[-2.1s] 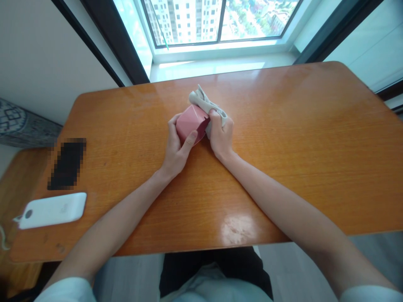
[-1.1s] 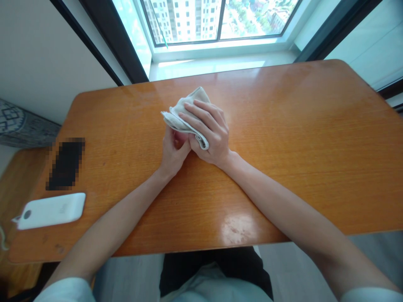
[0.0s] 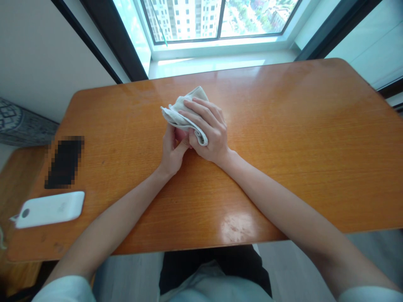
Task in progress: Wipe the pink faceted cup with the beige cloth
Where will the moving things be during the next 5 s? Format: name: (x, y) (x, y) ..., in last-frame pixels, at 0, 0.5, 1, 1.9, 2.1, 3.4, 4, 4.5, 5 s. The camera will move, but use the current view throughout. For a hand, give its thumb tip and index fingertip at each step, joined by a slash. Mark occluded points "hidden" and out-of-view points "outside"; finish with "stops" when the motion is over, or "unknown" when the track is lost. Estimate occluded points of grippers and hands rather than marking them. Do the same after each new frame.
pink faceted cup: (183, 133) (187, 129) (190, 127) (188, 128) (184, 130) hidden (184, 129) (192, 124) (188, 127)
beige cloth: (188, 114) (193, 109) (202, 102) (197, 108) (192, 111) (181, 119) (189, 110) (207, 105) (198, 108)
right hand: (186, 131)/(176, 114) (198, 121)/(184, 106) (207, 110)/(196, 103) (202, 118)/(191, 102) (194, 128)/(182, 108) (181, 139)/(170, 124) (193, 123)/(182, 106) (212, 101)/(203, 114) (202, 119)/(190, 103)

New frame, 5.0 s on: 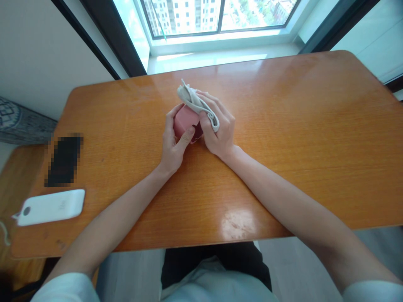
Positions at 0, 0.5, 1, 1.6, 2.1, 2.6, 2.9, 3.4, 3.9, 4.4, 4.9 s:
pink faceted cup: (188, 123) hidden hidden (183, 125) (189, 121) (188, 122) (181, 130) (179, 134) (181, 130) (187, 123) (192, 120)
beige cloth: (198, 103) (179, 119) (182, 114) (188, 106) (202, 97) (200, 99) (188, 109) (187, 110) (187, 108) (194, 102) (207, 97)
right hand: (202, 114)/(191, 98) (178, 146)/(164, 130) (182, 136)/(169, 120) (192, 121)/(181, 102) (208, 102)/(197, 100) (207, 105)/(196, 98) (186, 126)/(176, 110) (193, 133)/(175, 118) (186, 126)/(176, 112) (201, 110)/(186, 96) (216, 104)/(200, 99)

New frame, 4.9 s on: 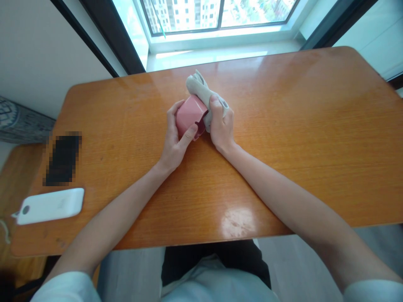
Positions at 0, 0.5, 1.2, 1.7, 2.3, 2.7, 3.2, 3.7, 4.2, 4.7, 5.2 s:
pink faceted cup: (191, 117) (183, 122) (184, 132) (188, 126) (193, 118) (193, 119) (190, 122) (188, 125) (186, 127) (188, 123) (191, 121)
beige cloth: (206, 94) (188, 104) (188, 107) (191, 105) (208, 95) (206, 95) (184, 113) (185, 111) (189, 104) (194, 102) (199, 97)
left hand: (197, 131)/(186, 105) (186, 128)/(181, 109) (201, 140)/(189, 116) unknown
right hand: (215, 101)/(199, 96) (190, 118)/(182, 98) (188, 125)/(177, 109) (198, 115)/(183, 101) (219, 94)/(203, 102) (214, 99)/(199, 97) (183, 140)/(169, 123) (185, 135)/(171, 120) (191, 120)/(179, 103) (200, 112)/(184, 97) (206, 105)/(191, 91)

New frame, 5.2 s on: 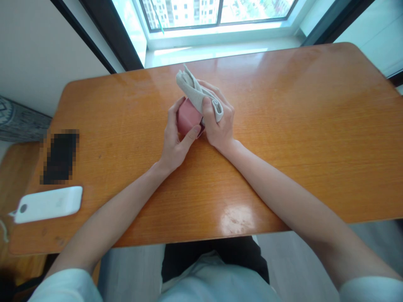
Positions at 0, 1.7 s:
beige cloth: (199, 92) (192, 102)
right hand: (206, 101)/(190, 87) (189, 118)/(183, 98)

